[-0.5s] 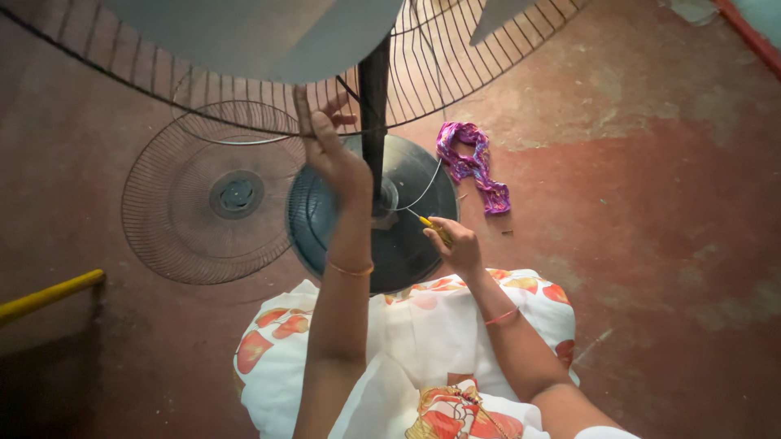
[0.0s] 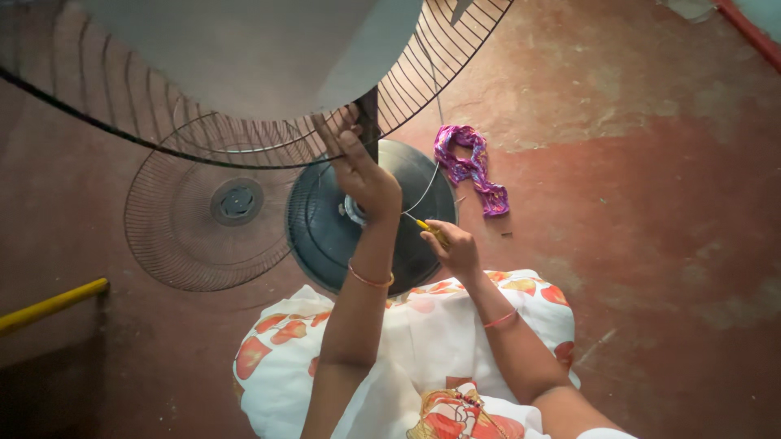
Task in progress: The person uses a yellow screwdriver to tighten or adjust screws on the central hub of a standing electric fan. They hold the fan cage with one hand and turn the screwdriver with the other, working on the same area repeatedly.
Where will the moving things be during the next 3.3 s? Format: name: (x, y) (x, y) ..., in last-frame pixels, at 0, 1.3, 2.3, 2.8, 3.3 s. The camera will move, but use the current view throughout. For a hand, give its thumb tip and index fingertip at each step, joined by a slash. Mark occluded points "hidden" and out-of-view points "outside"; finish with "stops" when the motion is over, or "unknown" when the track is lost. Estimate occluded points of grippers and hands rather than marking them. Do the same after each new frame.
fan head with wire cage and blades: (262, 67) (308, 50) (337, 32) (408, 32) (253, 61)
left hand: (349, 136)/(319, 113) (303, 114)/(315, 92) (283, 107)/(285, 76) (270, 82)/(276, 53) (351, 134)/(330, 109)

